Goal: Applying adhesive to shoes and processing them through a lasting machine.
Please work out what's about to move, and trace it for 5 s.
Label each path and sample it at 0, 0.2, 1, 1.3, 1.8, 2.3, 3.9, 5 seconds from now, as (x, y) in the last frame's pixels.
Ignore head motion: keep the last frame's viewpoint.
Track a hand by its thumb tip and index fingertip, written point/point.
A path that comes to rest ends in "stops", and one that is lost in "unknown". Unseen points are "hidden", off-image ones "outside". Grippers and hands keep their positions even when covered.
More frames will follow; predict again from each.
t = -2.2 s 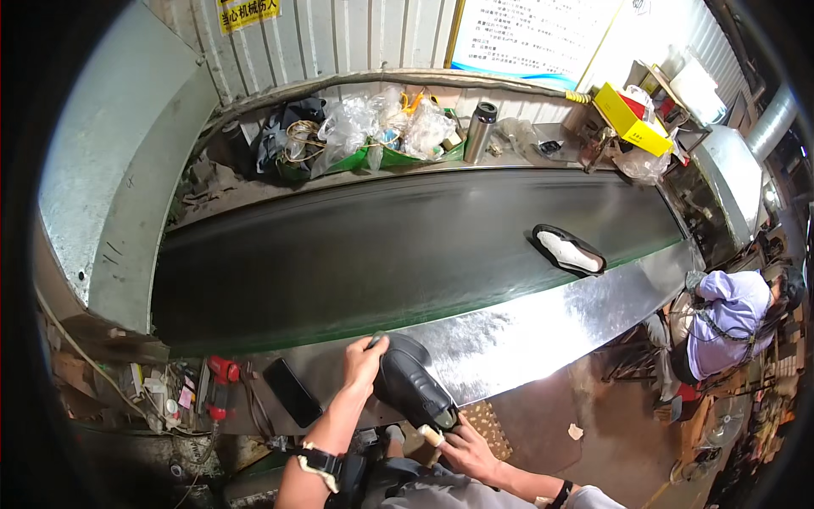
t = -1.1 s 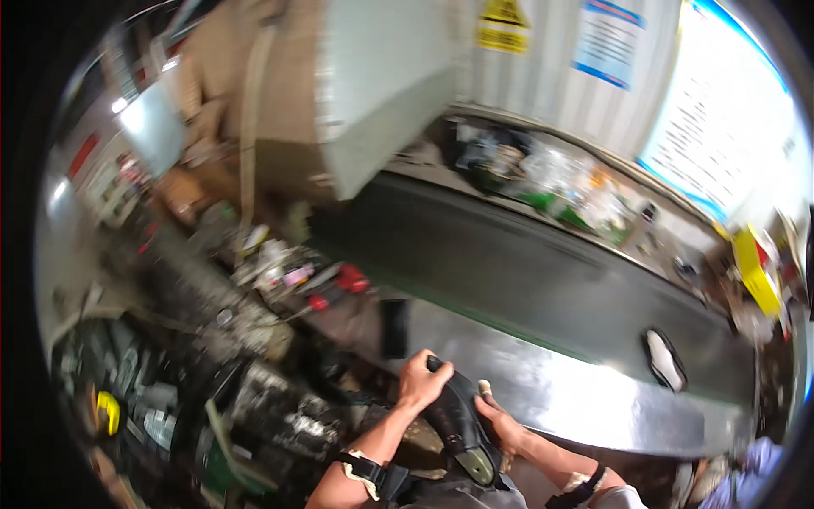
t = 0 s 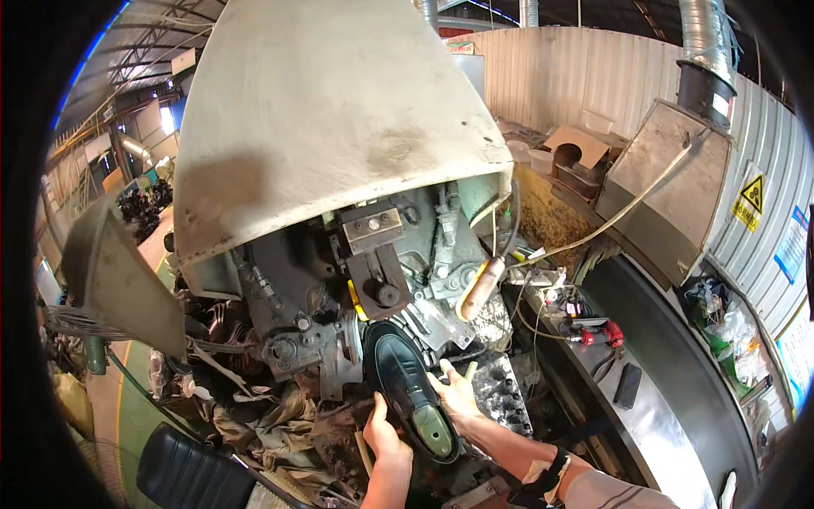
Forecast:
black leather loafer on a green last: (411, 392) (415, 395) (413, 399) (414, 403) (414, 396) (414, 396) (416, 370) (424, 397)
left hand: (377, 396)/(391, 393) (375, 395)/(388, 392) (377, 400)/(387, 395) (377, 397)/(393, 390) (334, 491)/(338, 491) (354, 447)/(356, 443) (455, 397)/(407, 382) (396, 399)/(352, 373)
right hand: (427, 374)/(442, 359) (427, 375)/(441, 362) (428, 371)/(447, 357) (431, 368)/(438, 362) (521, 386)/(537, 373) (479, 375)/(481, 369) (504, 392)/(505, 392) (624, 469)/(637, 446)

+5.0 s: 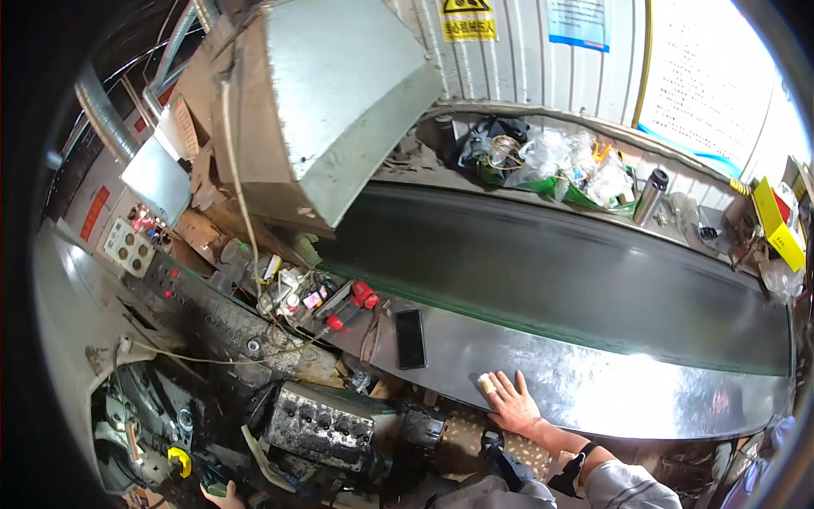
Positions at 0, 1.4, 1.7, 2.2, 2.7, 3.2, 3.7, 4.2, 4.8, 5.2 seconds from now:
black leather loafer on a green last: (214, 484) (214, 484) (213, 484) (212, 487) (220, 507) (408, 439) (696, 334) stops
left hand: (233, 479)/(205, 479) outside outside outside outside/(216, 501) (356, 425)/(363, 418) (401, 434)/(395, 426) (454, 362)/(453, 346) (494, 431)/(491, 423) (459, 450)/(458, 443)
right hand: (494, 415)/(490, 385) (245, 503)/(221, 461) (251, 500)/(214, 460) (251, 505)/(218, 461) outside/(241, 481) (458, 448)/(470, 406) (716, 346)/(738, 344) (513, 396)/(520, 367) (529, 429)/(534, 391) (533, 432)/(538, 391)

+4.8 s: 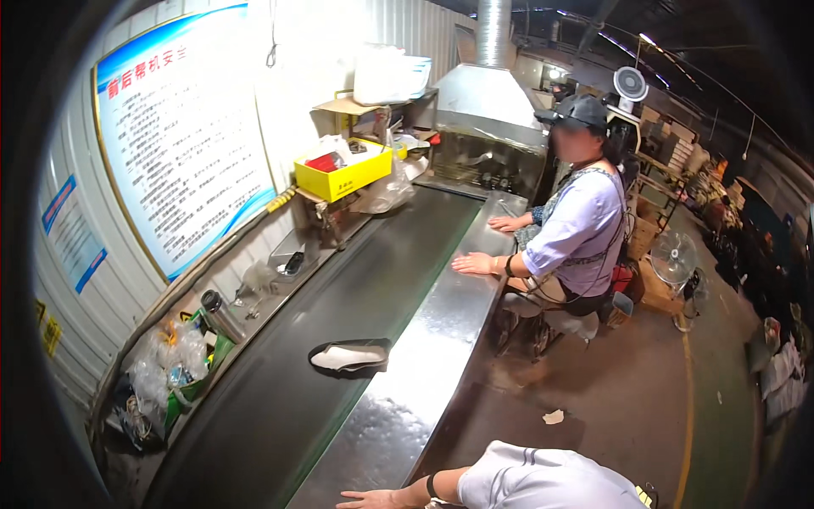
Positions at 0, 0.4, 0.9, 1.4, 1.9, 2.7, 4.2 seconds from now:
black leather shoe on a green last: hidden hidden hidden hidden outside (282, 492) outside
right hand: outside outside outside/(357, 508) outside/(288, 508) outside/(227, 508) (307, 484)/(308, 474) outside

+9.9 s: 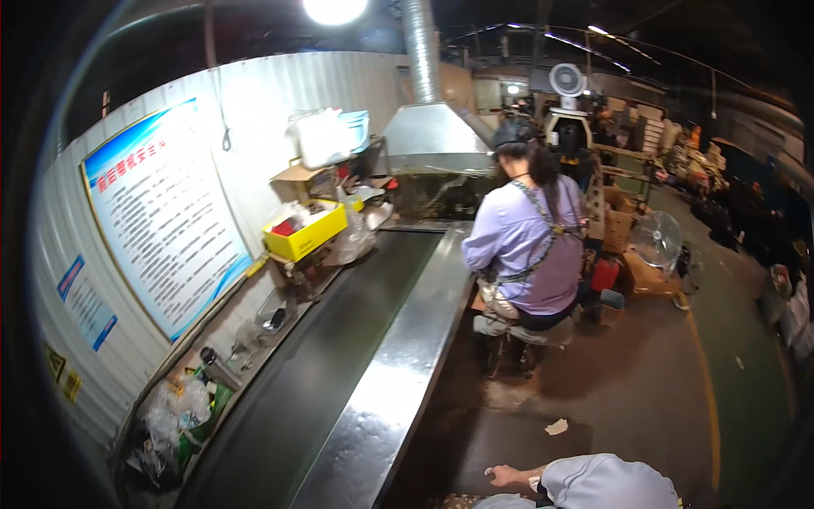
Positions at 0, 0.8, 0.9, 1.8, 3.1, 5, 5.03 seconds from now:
black leather shoe on a green last: hidden hidden hidden hidden (326, 449) (302, 366) (302, 366)
right hand: (490, 483)/(484, 473) (382, 468)/(373, 457) (374, 468)/(371, 458) (378, 461)/(374, 449) (329, 413)/(330, 398) outside outside

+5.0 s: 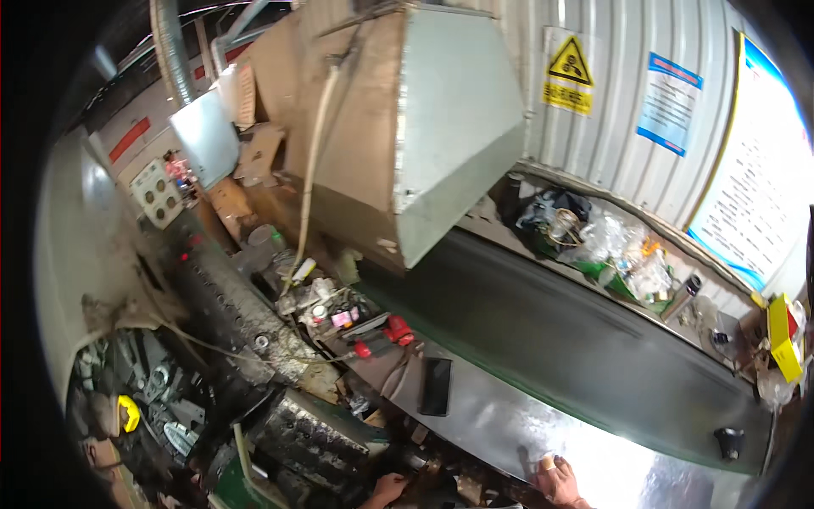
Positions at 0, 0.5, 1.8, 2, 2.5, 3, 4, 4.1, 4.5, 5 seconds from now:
black leather shoe with an open edge: hidden hidden hidden hidden hidden hidden (420, 246) (420, 246) (449, 271) (482, 300)
left hand: (406, 483)/(401, 480) outside outside outside outside outside (423, 461)/(418, 451) (428, 406)/(423, 396) (398, 276)/(403, 250) (421, 258)/(423, 246)
right hand: (531, 490)/(538, 465) (505, 468)/(503, 442) (506, 462)/(506, 438) (502, 464)/(499, 440) (493, 465)/(488, 440) (501, 466)/(503, 436) (496, 476)/(499, 460) (496, 476)/(500, 459) (506, 396)/(529, 383) (486, 325)/(514, 342)

